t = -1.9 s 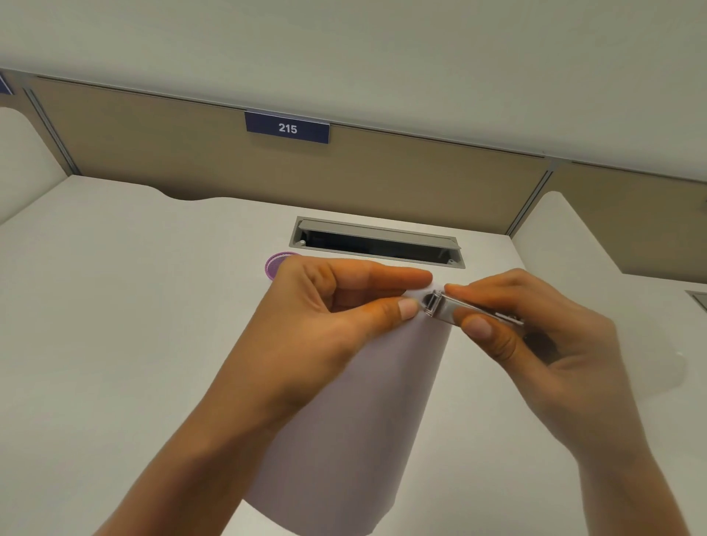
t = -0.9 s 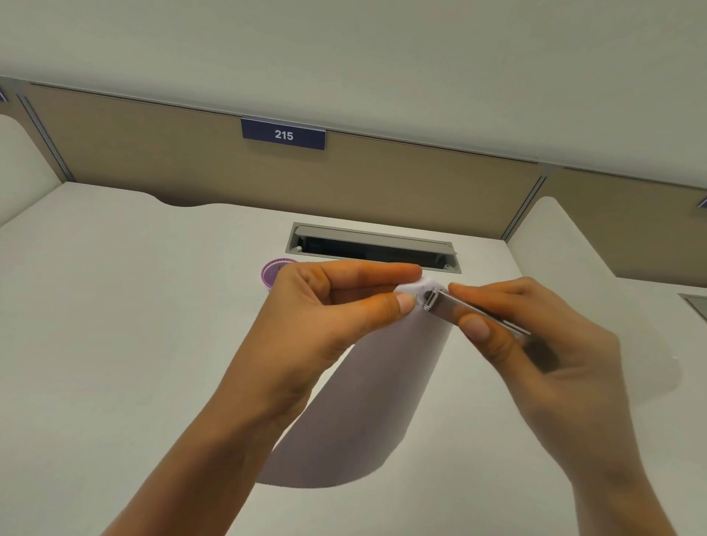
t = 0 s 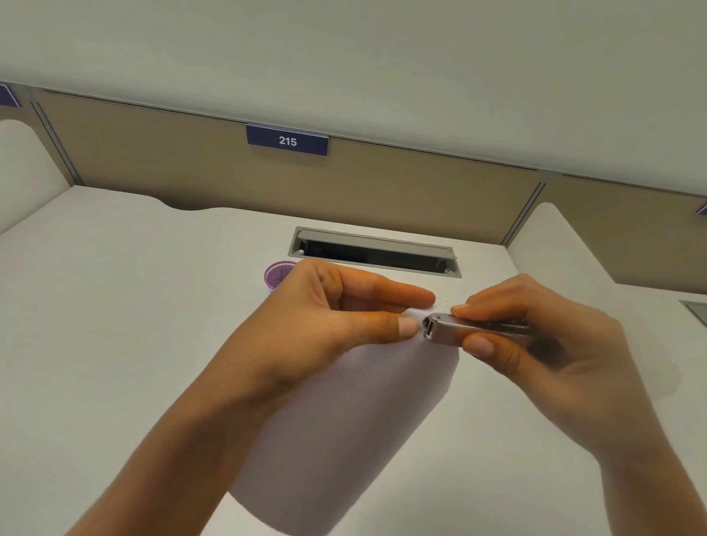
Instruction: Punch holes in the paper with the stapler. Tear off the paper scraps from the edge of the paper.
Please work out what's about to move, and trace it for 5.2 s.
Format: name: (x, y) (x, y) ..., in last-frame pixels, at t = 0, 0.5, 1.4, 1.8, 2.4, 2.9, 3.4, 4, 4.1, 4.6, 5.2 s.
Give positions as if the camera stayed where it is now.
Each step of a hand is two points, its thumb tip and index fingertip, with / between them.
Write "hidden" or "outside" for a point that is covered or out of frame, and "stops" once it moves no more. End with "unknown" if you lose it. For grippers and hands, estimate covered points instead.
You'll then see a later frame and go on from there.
small silver stapler: (477, 329) (486, 354) (419, 309) (388, 302) (386, 288) (389, 292) stops
printed white paper sheets: (345, 418) (361, 444) (338, 331) (348, 306) (343, 293) (348, 288) (367, 324) (387, 388) (389, 394) (386, 394) (397, 480)
left hand: (420, 325)/(436, 293) (422, 356)/(441, 326) (360, 270)/(358, 264) (335, 295)/(338, 284) (331, 289)/(333, 272) (358, 253)/(350, 235) (407, 275)/(408, 238) (441, 317)/(423, 304) (446, 325)/(422, 308) (452, 373)/(437, 342) (446, 415)/(446, 405)
right hand: (470, 338)/(462, 314) (475, 363)/(466, 332) (415, 301)/(410, 304) (387, 293)/(391, 298) (380, 284)/(388, 279) (369, 244)/(358, 239) (409, 274)/(403, 263) (422, 315)/(423, 311) (425, 322)/(428, 317) (459, 370)/(470, 352) (487, 410)/(465, 398)

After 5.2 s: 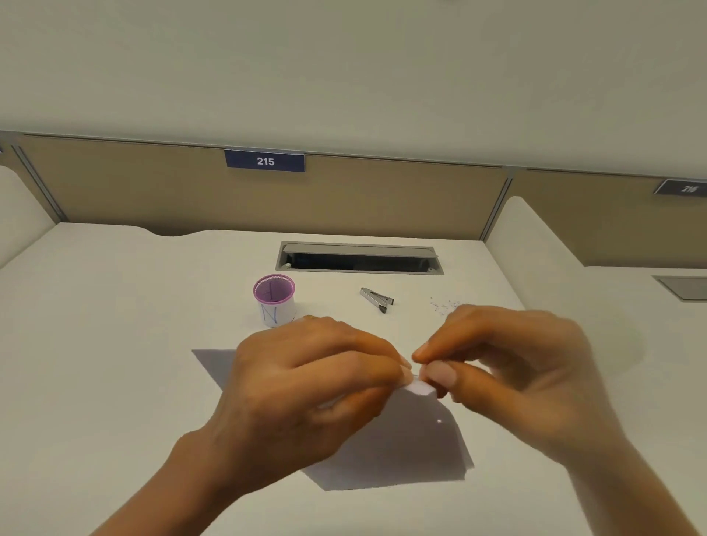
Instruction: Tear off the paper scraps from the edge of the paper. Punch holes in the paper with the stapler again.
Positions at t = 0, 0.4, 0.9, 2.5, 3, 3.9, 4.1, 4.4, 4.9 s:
printed white paper sheets: (365, 431) (416, 473) (405, 468) (360, 361) (410, 364) (349, 390) (366, 394) (367, 392) (377, 409)
left hand: (400, 375)/(403, 368) (404, 379)/(386, 376) (412, 386)/(415, 369) (336, 292)/(345, 291) (337, 306)/(353, 316) (242, 420)/(248, 443) (247, 435)/(236, 398) (284, 383)/(293, 365) (295, 403)/(309, 391)
right hand: (432, 366)/(415, 360) (425, 398)/(414, 391) (422, 405)/(410, 398) (511, 404)/(510, 403) (434, 372)/(415, 406) (433, 391)/(422, 378) (452, 379)/(441, 365) (443, 378)/(434, 361) (443, 409)/(435, 397)

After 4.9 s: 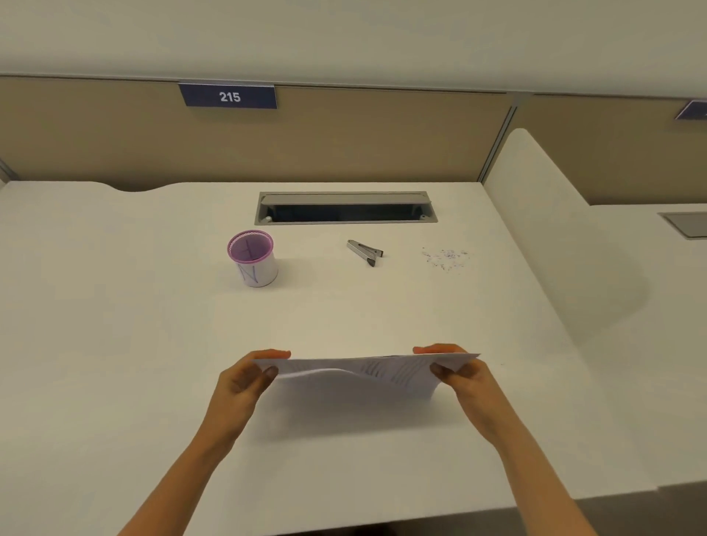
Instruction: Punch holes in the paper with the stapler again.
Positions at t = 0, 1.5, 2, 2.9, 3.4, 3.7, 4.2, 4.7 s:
small silver stapler: (366, 252) (366, 252) (366, 252) (366, 252) (362, 247) (359, 253) (364, 237) (379, 251)
printed white paper sheets: (360, 371) (368, 318) (368, 330) (268, 350) (255, 350) (243, 357) (251, 358) (246, 365)
left hand: (273, 369)/(287, 356) (290, 309)/(304, 289) (304, 313)/(322, 302) (261, 275)/(274, 287) (254, 296)/(254, 317) (257, 291)/(263, 307) (274, 274)/(274, 295) (286, 269)/(293, 288)
right hand: (431, 367)/(422, 355) (417, 319)/(404, 308) (408, 346)/(398, 333) (359, 345)/(356, 354) (354, 256)/(370, 242) (361, 262)/(367, 256) (361, 244)/(353, 233) (369, 261)/(365, 244)

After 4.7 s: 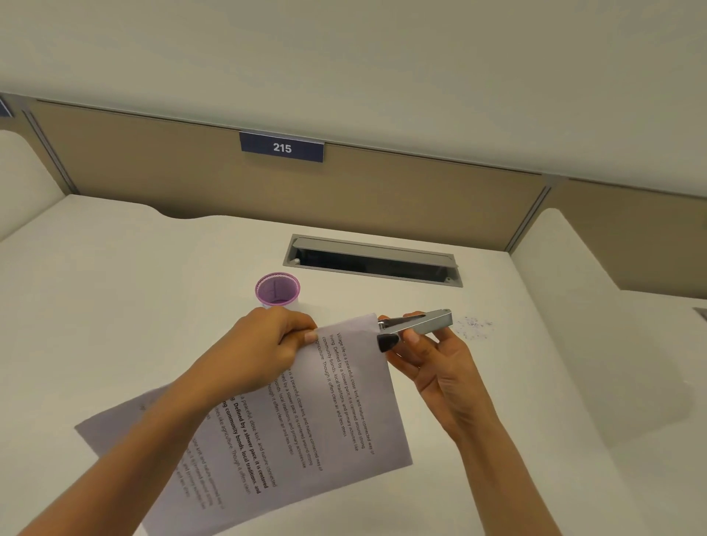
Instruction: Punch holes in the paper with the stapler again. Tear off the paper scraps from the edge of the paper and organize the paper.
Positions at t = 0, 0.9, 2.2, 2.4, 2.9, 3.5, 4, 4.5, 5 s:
small silver stapler: (415, 326) (404, 363) (424, 315) (414, 301) (375, 293) (372, 292) hidden hidden hidden
printed white paper sheets: (265, 429) (249, 464) (267, 444) (262, 424) (284, 391) (283, 387) (299, 387) (301, 432) (273, 467)
left hand: (319, 330)/(324, 351) (320, 350)/(330, 358) (304, 345)/(314, 363) (297, 336)/(307, 351) (283, 331)/(286, 351) (282, 324)/(288, 342) (319, 286)/(325, 307) (345, 287)/(358, 319) (318, 300)/(327, 335)
right hand: (404, 335)/(401, 314) (396, 357)/(392, 337) (421, 311)/(417, 309) (406, 305)/(417, 298) (377, 299)/(381, 293) (373, 293)/(384, 282) (360, 274)/(358, 270) (427, 256)/(411, 280) (437, 306)/(431, 290)

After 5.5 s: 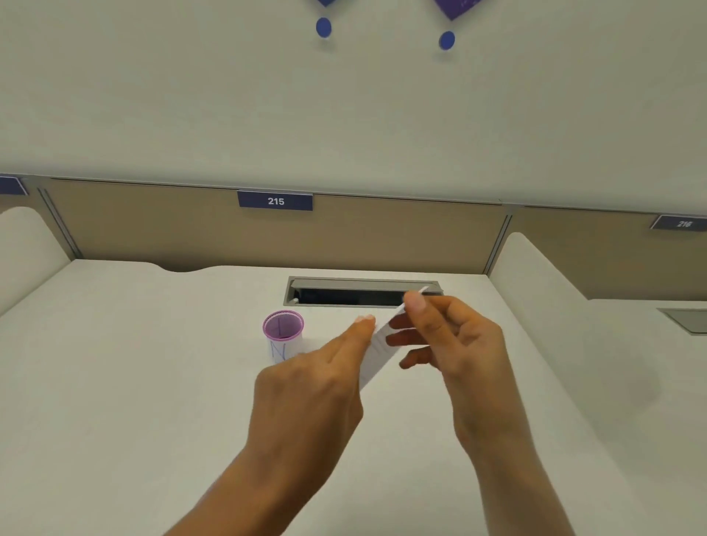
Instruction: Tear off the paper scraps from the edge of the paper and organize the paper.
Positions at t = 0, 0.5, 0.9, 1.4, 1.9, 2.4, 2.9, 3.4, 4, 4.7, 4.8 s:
printed white paper sheets: (373, 356) (402, 350) (385, 413) (382, 412) (342, 413) (296, 391) (240, 407) (185, 462) stops
left hand: (352, 393)/(362, 335) (385, 320)/(373, 262) (384, 286)/(393, 289) (367, 306)/(358, 284) (346, 353)/(344, 315) (239, 341)/(264, 323) (166, 346)/(183, 340) (113, 429)/(121, 420) (132, 421)/(133, 416) (127, 432)/(127, 422) (127, 433)/(126, 424)
right hand: (409, 296)/(402, 305) (435, 302)/(419, 296) (442, 304)/(419, 308) (413, 307)/(398, 311) (342, 320)/(336, 313) (353, 347)/(357, 327) (282, 390)/(272, 380) (220, 436)/(206, 431) (232, 435)/(227, 430) (221, 440)/(235, 436) (220, 439)/(239, 433)

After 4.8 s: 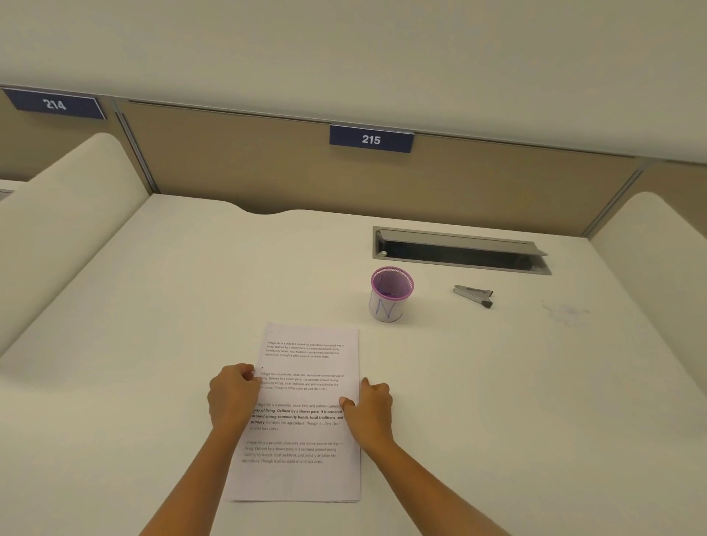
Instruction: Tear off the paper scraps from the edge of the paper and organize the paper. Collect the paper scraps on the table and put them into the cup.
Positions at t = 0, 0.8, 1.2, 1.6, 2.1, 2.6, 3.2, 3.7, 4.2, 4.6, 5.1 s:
printed white paper sheets: (302, 409) (297, 388) stops
left hand: (255, 380)/(250, 370) (439, 392)/(442, 379) (547, 420)/(547, 409) (597, 428)/(593, 417) (611, 428)/(605, 417) (628, 420)/(627, 415) (507, 347)/(511, 352) (391, 277)/(388, 275) (383, 277)/(376, 277) (439, 294)/(440, 288) (554, 355)/(545, 337)
right hand: (343, 394)/(357, 389) (507, 430)/(501, 410) (641, 460)/(634, 449) (676, 449)/(674, 444) (665, 441)/(663, 444) (639, 425)/(634, 427) (517, 351)/(514, 354) (422, 297)/(417, 293) (432, 301)/(427, 298) (477, 329)/(469, 325) (572, 357)/(577, 342)

